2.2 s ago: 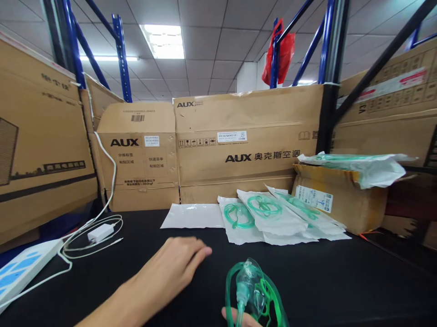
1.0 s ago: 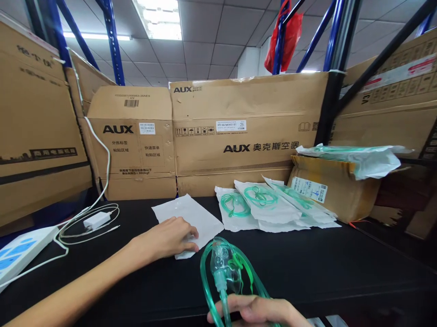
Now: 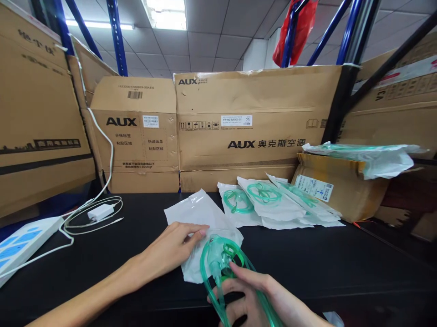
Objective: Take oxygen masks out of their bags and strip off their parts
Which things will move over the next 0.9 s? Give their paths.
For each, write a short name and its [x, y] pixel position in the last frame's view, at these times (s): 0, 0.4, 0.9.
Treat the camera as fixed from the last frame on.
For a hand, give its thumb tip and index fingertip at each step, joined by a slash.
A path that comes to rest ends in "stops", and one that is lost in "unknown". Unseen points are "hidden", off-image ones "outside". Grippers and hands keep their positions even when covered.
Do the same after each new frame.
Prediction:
white and clear mask bag: [201, 232] [208, 230] [192, 239]
left hand: [207, 230]/[211, 234] [220, 248]/[234, 239] [224, 248]/[233, 250]
right hand: [229, 257]/[215, 299] [225, 251]/[214, 283] unknown

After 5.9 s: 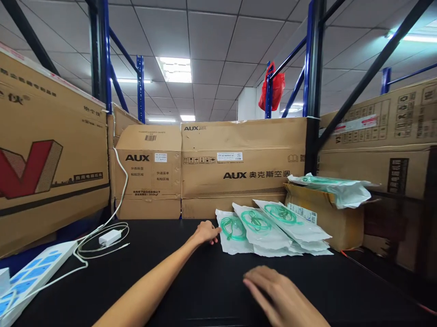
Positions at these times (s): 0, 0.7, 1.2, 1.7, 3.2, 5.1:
white and clear mask bag: [234, 233] [233, 233] [202, 244] [191, 250] [196, 242] [202, 226]
clear green oxygen mask: [231, 227] [231, 228] [196, 237] [182, 246] [235, 254] hidden
coil of green tubing: [234, 228] [233, 229] [198, 238] [179, 248] [237, 268] hidden
left hand: [223, 232]/[219, 231] [224, 224]/[219, 220] [186, 244]/[182, 244] [175, 238]/[175, 230] [180, 247]/[184, 235] unknown
right hand: [250, 277]/[243, 275] [262, 249]/[260, 242] [257, 261]/[252, 256] [218, 275]/[210, 274] [246, 292]/[240, 298] unknown

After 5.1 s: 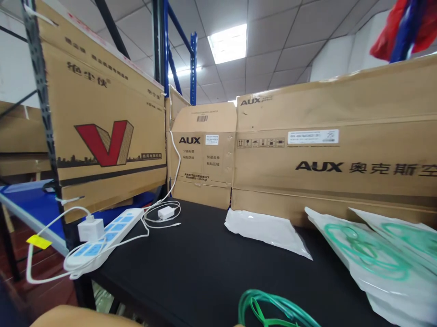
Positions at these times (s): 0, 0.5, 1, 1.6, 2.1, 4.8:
coil of green tubing: hidden [233, 291] [211, 219] [210, 215] stops

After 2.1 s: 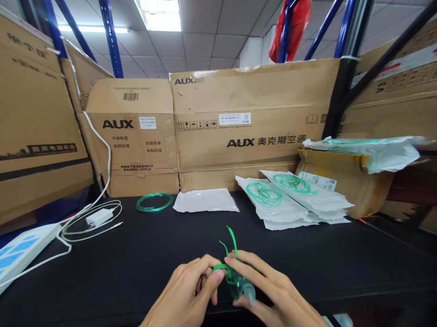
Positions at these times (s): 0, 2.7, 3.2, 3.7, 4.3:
clear green oxygen mask: [239, 282] hidden [235, 269] [225, 262] [221, 273]
green elastic strap: [225, 259] [186, 274] [129, 248] [105, 244] [71, 268]
left hand: [221, 268]/[222, 287] [149, 264]/[149, 285] [123, 249]/[119, 262] [115, 249]/[114, 236] [212, 277]/[219, 264]

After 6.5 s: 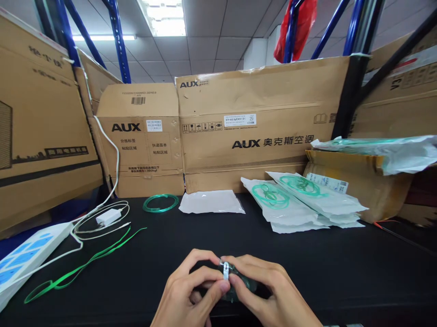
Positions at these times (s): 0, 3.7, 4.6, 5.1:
white and clear mask bag: [277, 202] [266, 200] [208, 200] [213, 199]
clear green oxygen mask: [237, 281] [179, 220] stops
metal nose clip: [226, 272] hidden [155, 272] [155, 272]
clear oxygen mask with green strap: [270, 195] [266, 195] [268, 230] [274, 234]
coil of green tubing: [271, 196] [262, 195] [272, 244] [266, 254]
left hand: [226, 279]/[230, 286] [196, 264]/[205, 262] [185, 185]/[182, 184] [198, 196]/[199, 190]
right hand: [228, 275]/[213, 265] [271, 200]/[266, 199] [286, 253]/[284, 266] [265, 285]/[260, 276]

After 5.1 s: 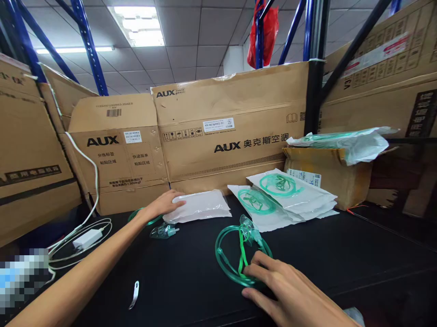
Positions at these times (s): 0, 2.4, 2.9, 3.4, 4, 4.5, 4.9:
clear oxygen mask with green strap: [249, 234] hidden hidden [282, 245] [221, 264] [228, 278] [220, 268]
coil of green tubing: [242, 256] hidden hidden [148, 178] [140, 215] stops

